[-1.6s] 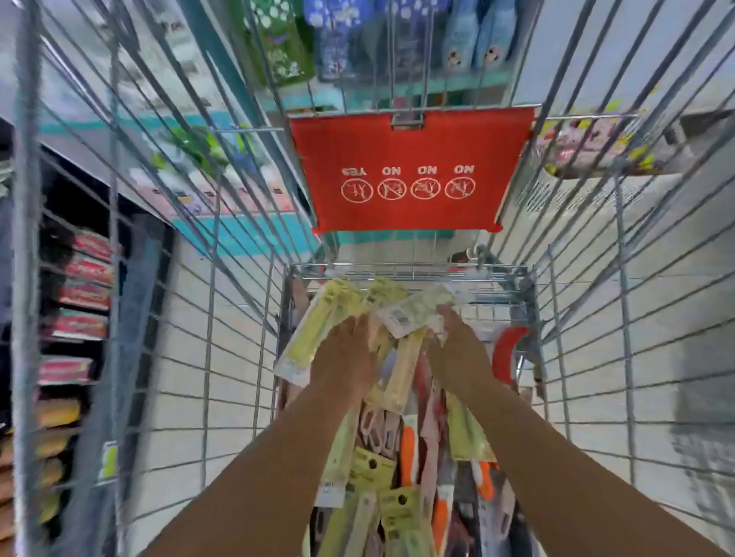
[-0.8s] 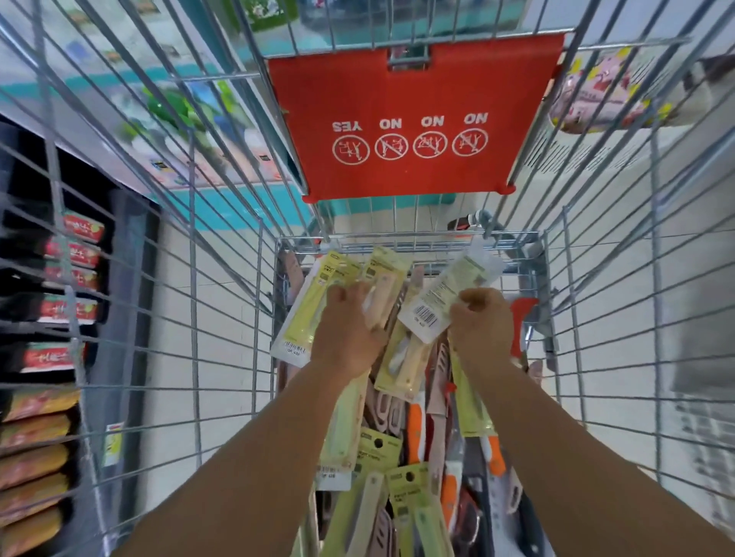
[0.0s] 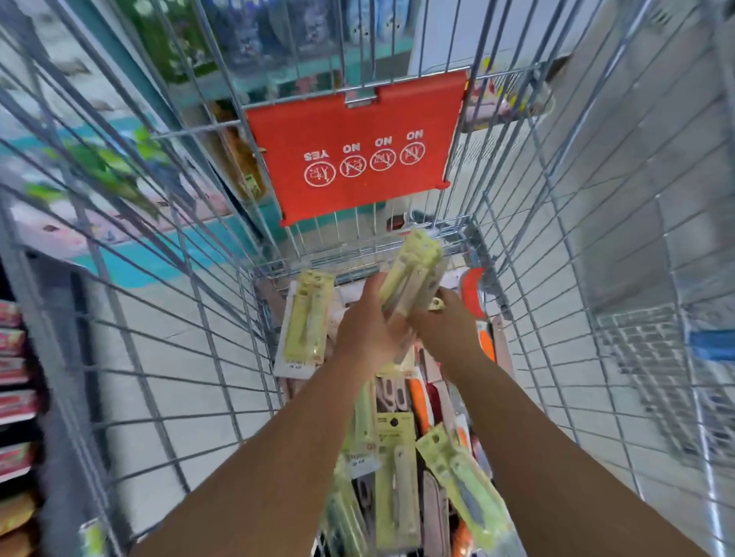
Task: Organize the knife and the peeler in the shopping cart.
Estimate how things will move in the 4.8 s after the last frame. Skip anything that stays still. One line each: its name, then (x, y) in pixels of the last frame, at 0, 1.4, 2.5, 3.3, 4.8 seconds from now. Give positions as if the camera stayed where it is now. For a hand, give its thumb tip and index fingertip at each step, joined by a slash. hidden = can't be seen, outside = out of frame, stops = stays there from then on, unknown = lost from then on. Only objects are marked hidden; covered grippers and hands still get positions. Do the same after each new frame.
packaged fruit knife with white back: (420, 287) (439, 253) (404, 259) hidden hidden
beige fruit knife in yellow pack: (408, 276) (415, 245) (438, 258) hidden hidden
beige fruit knife in yellow pack: (399, 362) (399, 362) (395, 324) (401, 251) (413, 256)
green fruit knife in yellow pack: (453, 356) (453, 356) (431, 334) (444, 243) (433, 268)
green fruit knife in yellow pack: (307, 322) (307, 322) (307, 322) (307, 322) (330, 310)
left hand: (414, 315)/(387, 267) (395, 268)/(395, 243) (401, 349)/(375, 318) (392, 279)/(384, 245) (341, 331)/(295, 304)
right hand: (414, 302)/(417, 291) (446, 282)/(446, 262) (441, 363)/(445, 317) (428, 251)/(462, 244) (347, 324)/(343, 317)

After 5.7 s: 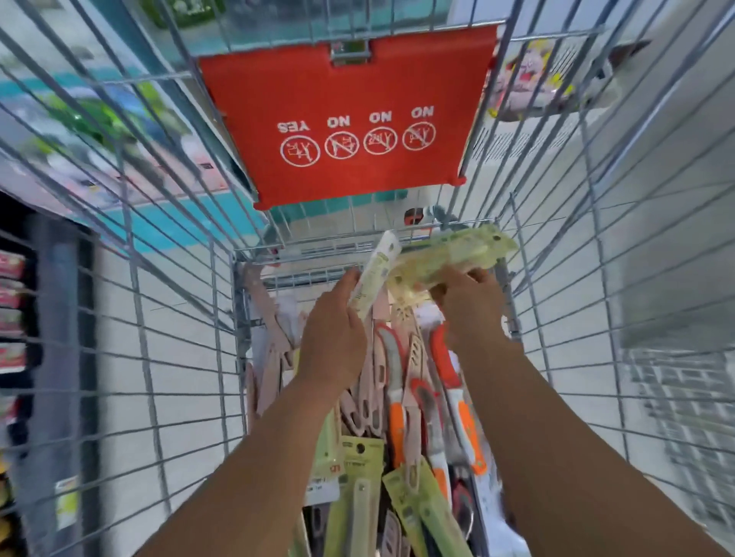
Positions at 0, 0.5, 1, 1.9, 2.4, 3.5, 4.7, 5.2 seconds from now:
beige fruit knife in yellow pack: (442, 262) (439, 264) (436, 265) (424, 271) stops
green fruit knife in yellow pack: (465, 253) hidden hidden (442, 287) stops
green fruit knife in yellow pack: (374, 276) (466, 236) (448, 238) (432, 250) stops
pink sheathed knife: hidden hidden hidden (294, 308) (312, 352) (307, 353) (281, 307) (276, 279)
left hand: (348, 302)/(354, 260) (408, 256)/(444, 223) (394, 282)/(417, 232) (295, 335)/(297, 344) (302, 384)/(309, 382) (299, 401)/(313, 386) (306, 343)/(316, 328) (316, 373)/(306, 329)
right hand: (436, 267)/(448, 265) (469, 251)/(479, 229) (455, 279)/(461, 231) (372, 390)/(379, 358) (351, 402)/(378, 353) (348, 379)/(370, 371) (311, 328)/(307, 331) (341, 287)/(299, 258)

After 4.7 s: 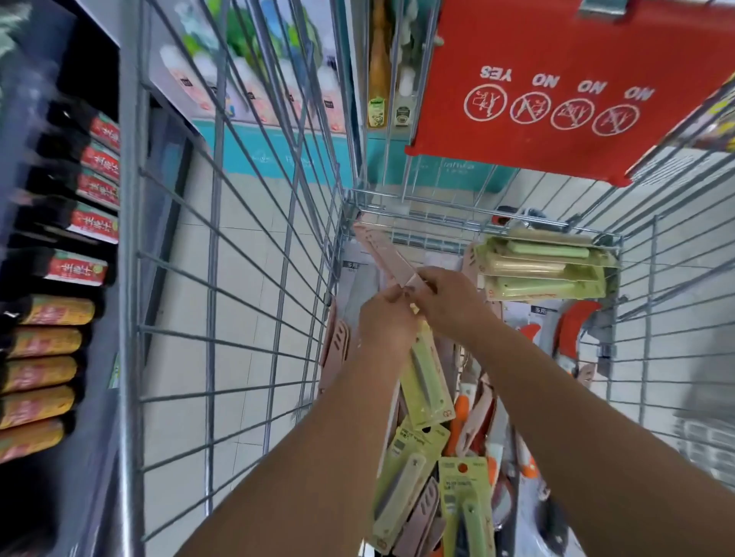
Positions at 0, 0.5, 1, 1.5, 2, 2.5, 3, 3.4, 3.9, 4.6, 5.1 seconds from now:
green knife pack with barcode back: hidden hidden hidden (390, 435) (383, 447) (437, 492) (430, 513) stops
green fruit knife in yellow pack: (426, 377) (426, 377) (417, 360) (458, 376) (452, 447) (471, 477) stops
pink sheathed knife: (388, 255) (382, 229) (404, 242) stops
pink sheathed knife: hidden hidden hidden hidden hidden (420, 315) (420, 313) (403, 315) (403, 315) (402, 294) (395, 220)
pink sheathed knife: hidden hidden hidden hidden hidden (360, 363) (360, 363) (368, 356) (364, 355) (363, 287) (384, 311)
left hand: (401, 297)/(411, 287) (397, 329)/(398, 285) (401, 352)/(390, 311) (398, 393)/(398, 346) (392, 415)/(370, 353) (409, 393)/(417, 391) (376, 400)/(330, 364) (383, 371)/(345, 365) (370, 387)/(340, 365) (361, 317)/(366, 318) (387, 314)/(391, 302)
right hand: (411, 284)/(404, 286) (441, 256)/(409, 215) (420, 353)/(428, 308) (461, 394)/(491, 346) (438, 418)/(473, 379) (464, 351)/(461, 329) (397, 370)/(433, 336) (387, 360)/(426, 344) (398, 354)/(421, 361) (432, 340)/(428, 343) (463, 252)/(436, 207)

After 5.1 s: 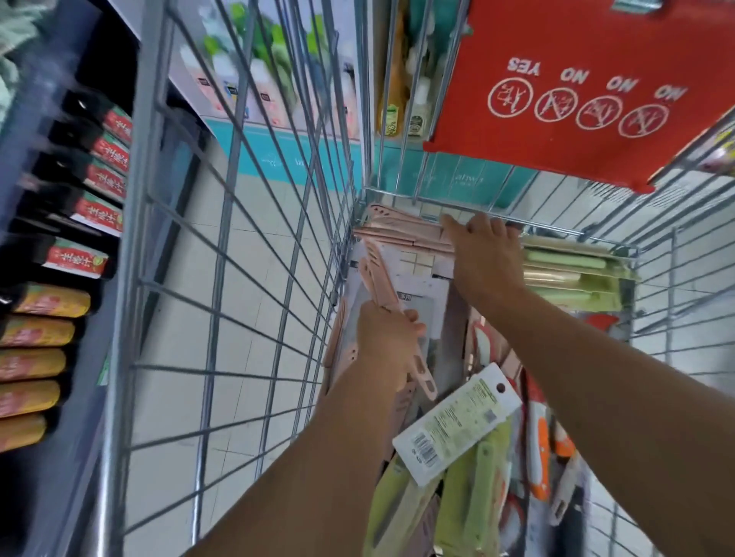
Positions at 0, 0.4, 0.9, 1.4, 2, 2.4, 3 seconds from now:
green knife pack with barcode back: (457, 424) (457, 424) (457, 424) (457, 424) (469, 456) (513, 467) (503, 465)
pink sheathed knife: (408, 221) (401, 226) (413, 235) stops
pink sheathed knife: (393, 312) (397, 295) (407, 220) (400, 222) (425, 231) stops
pink sheathed knife: hidden hidden hidden hidden (386, 362) (386, 372) (417, 391)
left hand: (396, 316)/(399, 304) (395, 295)/(401, 297) (396, 291)/(381, 268) (392, 354)/(378, 319) (399, 421)/(384, 385) (379, 409)/(375, 397) (388, 433)/(377, 395)
right hand: (477, 256)/(450, 210) (441, 249)/(433, 234) (460, 240)/(436, 223) (449, 263)/(435, 233) (441, 431)/(448, 438) (443, 437)/(445, 412) (436, 410)/(433, 415)

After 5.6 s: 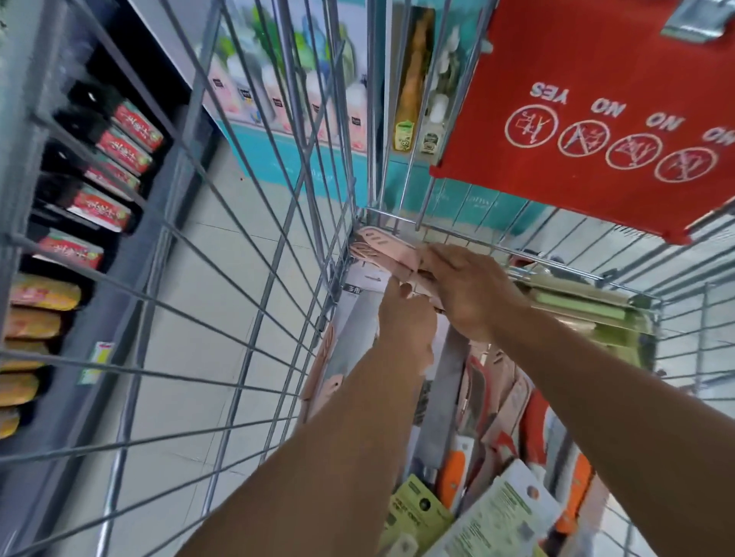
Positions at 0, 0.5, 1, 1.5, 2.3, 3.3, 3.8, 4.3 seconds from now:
green knife pack with barcode back: (496, 519) (496, 519) (496, 519) (475, 535) (504, 516) (553, 354) (572, 292) (572, 292)
beige fruit knife in yellow pack: (411, 526) (411, 526) (411, 526) (394, 488) (401, 485) (499, 317) (582, 372) (600, 348)
pink sheathed knife: (396, 250) (417, 262) stops
pink sheathed knife: (390, 264) (414, 280) stops
left hand: (421, 299)/(416, 278) (417, 361)/(408, 307) outside/(422, 456) outside/(379, 464) (424, 490)/(407, 443) (483, 307)/(481, 286) (513, 360)/(525, 329) (498, 377)/(530, 332)
right hand: (433, 289)/(422, 244) (434, 345)/(435, 295) (457, 516)/(517, 459) (419, 522)/(526, 505) (557, 546)/(543, 526) unknown

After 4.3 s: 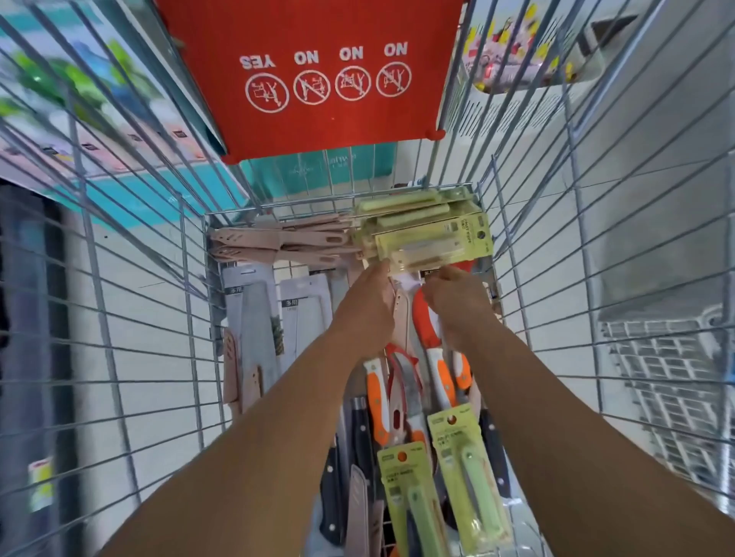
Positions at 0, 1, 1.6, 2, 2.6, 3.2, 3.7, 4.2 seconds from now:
beige fruit knife in yellow pack: (434, 242) (428, 271) stops
pink sheathed knife: hidden (354, 331) (354, 315) (357, 315) (343, 358) (284, 309) (250, 244) (273, 247)
pink sheathed knife: (400, 327) (369, 348) (365, 337) (369, 336) (370, 351) (318, 334) (270, 251) (297, 255)
left hand: (378, 301)/(389, 255) (346, 380)/(348, 374) (352, 320)/(341, 327) (356, 326)/(349, 328) (339, 343)/(346, 356) (298, 307)/(305, 310) (284, 294)/(260, 244) (299, 330)/(283, 279)
right hand: (431, 287)/(424, 287) (385, 370)/(394, 362) (373, 363)/(388, 355) (376, 361)/(392, 357) (370, 340)/(375, 346) (335, 357)/(325, 315) (315, 248)/(276, 213) (345, 300)/(320, 264)

